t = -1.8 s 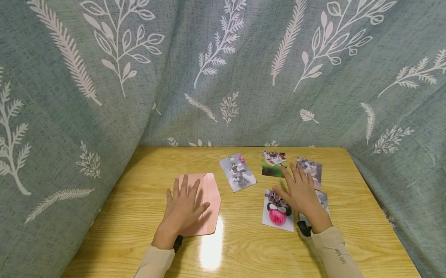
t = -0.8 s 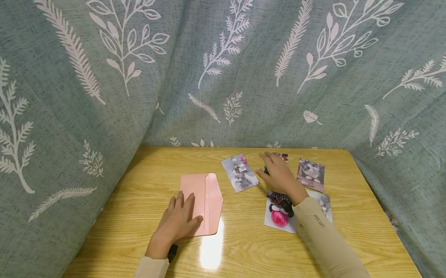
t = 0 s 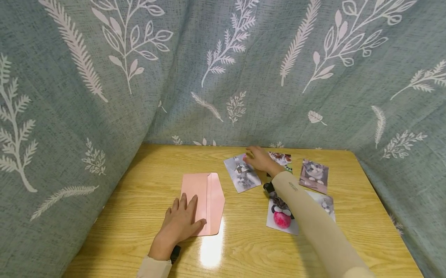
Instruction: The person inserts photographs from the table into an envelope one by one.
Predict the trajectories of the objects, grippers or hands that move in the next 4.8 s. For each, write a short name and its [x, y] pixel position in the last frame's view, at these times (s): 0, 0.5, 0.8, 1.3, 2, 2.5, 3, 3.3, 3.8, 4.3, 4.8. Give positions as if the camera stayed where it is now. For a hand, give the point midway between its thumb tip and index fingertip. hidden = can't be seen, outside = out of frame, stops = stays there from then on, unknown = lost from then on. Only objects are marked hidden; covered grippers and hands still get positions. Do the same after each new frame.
grey cat photo with pink corner: [242, 173] [242, 173] [242, 172] [241, 173] [247, 171] [251, 180] [244, 189] [237, 191] [228, 195] [221, 199] [216, 201]
right hand: [238, 153] [237, 156] [237, 157] [241, 156] [251, 152] [258, 160] [251, 169] [243, 171] [232, 175] [224, 178] [219, 180]

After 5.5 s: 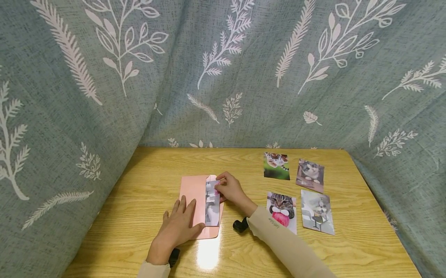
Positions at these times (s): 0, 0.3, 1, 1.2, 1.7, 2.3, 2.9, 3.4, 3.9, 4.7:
right hand: [210, 183] [207, 183] [204, 183] [206, 182] [209, 190] [208, 193] [204, 193] [203, 192] [210, 190] [243, 189]

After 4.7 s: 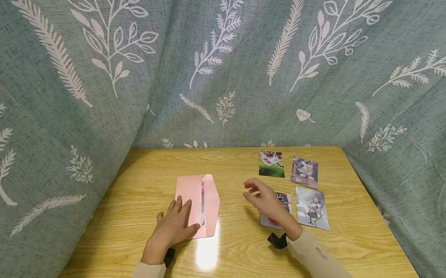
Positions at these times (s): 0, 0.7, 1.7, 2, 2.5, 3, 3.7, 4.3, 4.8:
photo of tabby cat with pink ball: [277, 212] [277, 212] [277, 212] [277, 210] [277, 208] [276, 206] [263, 201] [242, 195] [229, 193]
right hand: [237, 188] [276, 190] [281, 200] [281, 199] [284, 194] [281, 190] [269, 184] [248, 179] [233, 178]

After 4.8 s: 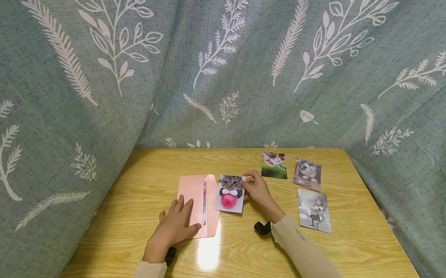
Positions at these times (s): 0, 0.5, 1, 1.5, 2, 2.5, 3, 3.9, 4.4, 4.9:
photo of tabby cat with pink ball: [231, 194] [223, 195] [219, 198] [215, 199] [212, 199] stops
right hand: [236, 179] [228, 180] [223, 182] [217, 182] [211, 182] [207, 184] [204, 184] [209, 184] stops

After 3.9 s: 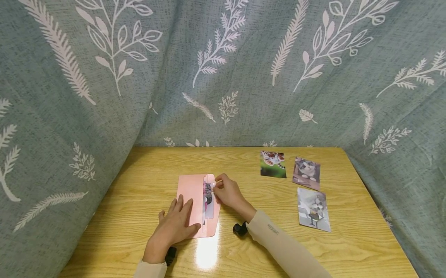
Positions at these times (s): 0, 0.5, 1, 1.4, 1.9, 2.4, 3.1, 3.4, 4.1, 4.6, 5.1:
right hand: [208, 184] [211, 185] [210, 184] [207, 184] [203, 184] [202, 185] [213, 182] [229, 176] [268, 155] [273, 154] [273, 157]

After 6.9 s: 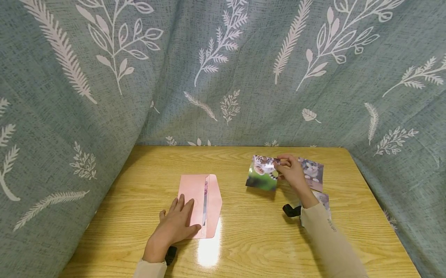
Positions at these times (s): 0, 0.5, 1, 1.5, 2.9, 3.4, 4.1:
green photo of tiger cub: [263, 172] [245, 185] [233, 192] [223, 195] [215, 200] [214, 200] [211, 201]
right hand: [269, 161] [250, 171] [238, 176] [228, 180] [215, 183] [213, 183] [208, 184]

